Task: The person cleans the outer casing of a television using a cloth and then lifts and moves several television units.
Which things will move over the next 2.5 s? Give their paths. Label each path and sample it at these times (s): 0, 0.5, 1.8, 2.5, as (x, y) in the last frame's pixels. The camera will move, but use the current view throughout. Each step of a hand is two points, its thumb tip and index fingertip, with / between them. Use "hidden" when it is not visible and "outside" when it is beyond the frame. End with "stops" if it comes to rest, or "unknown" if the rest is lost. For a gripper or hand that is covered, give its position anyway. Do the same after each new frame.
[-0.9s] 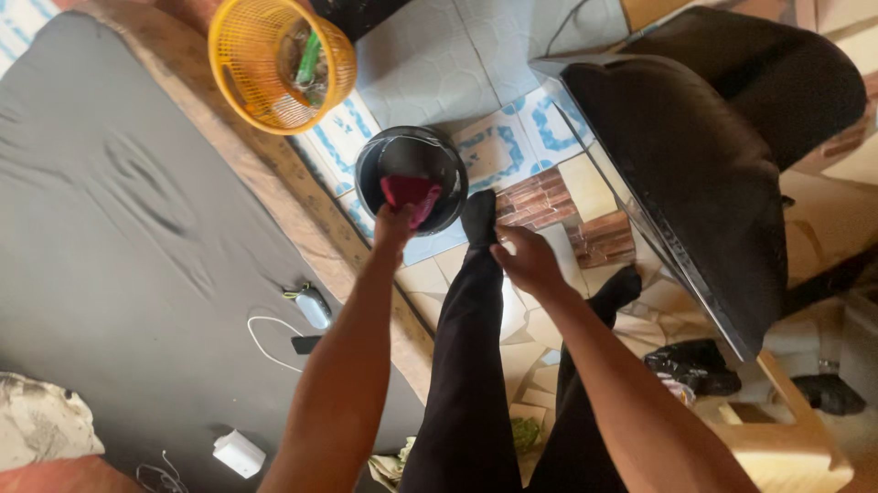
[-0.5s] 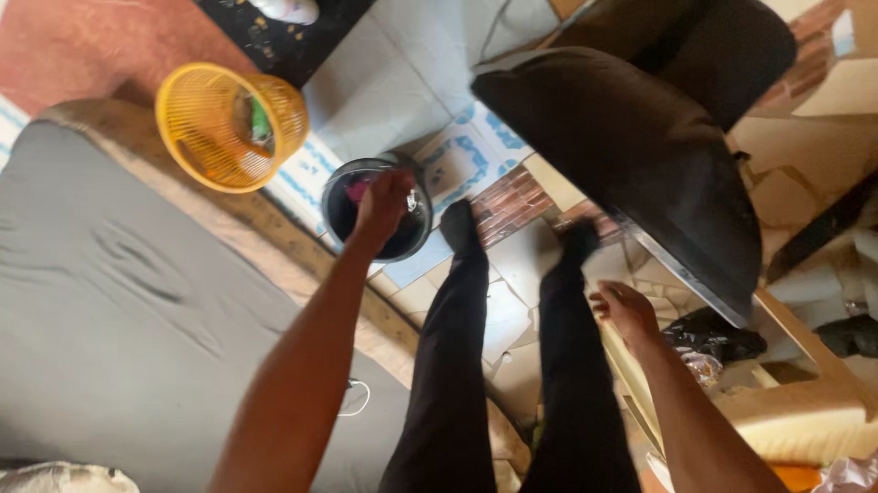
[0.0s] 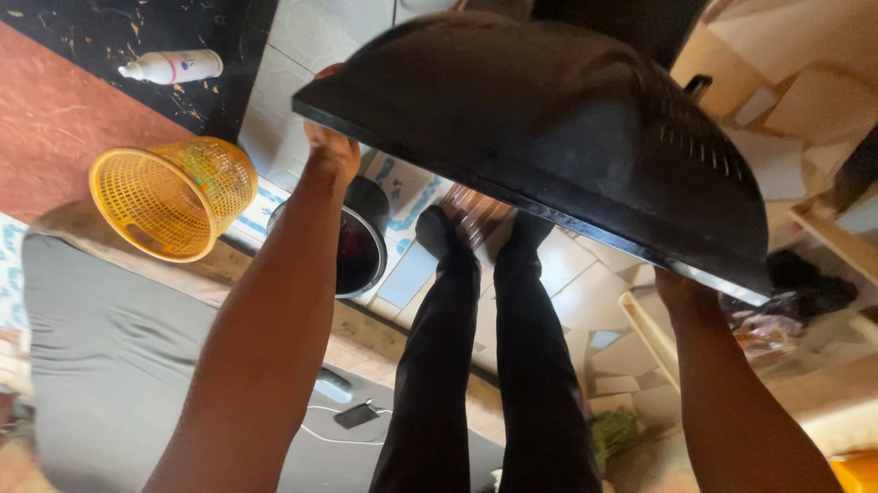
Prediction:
black CRT television: (538, 144) (547, 162) (679, 78) outside
left hand: (329, 79)/(346, 68) (339, 74)/(364, 66) (272, 39)/(319, 34) outside
right hand: (712, 236)/(682, 234) (686, 219)/(656, 213) outside/(860, 196) outside

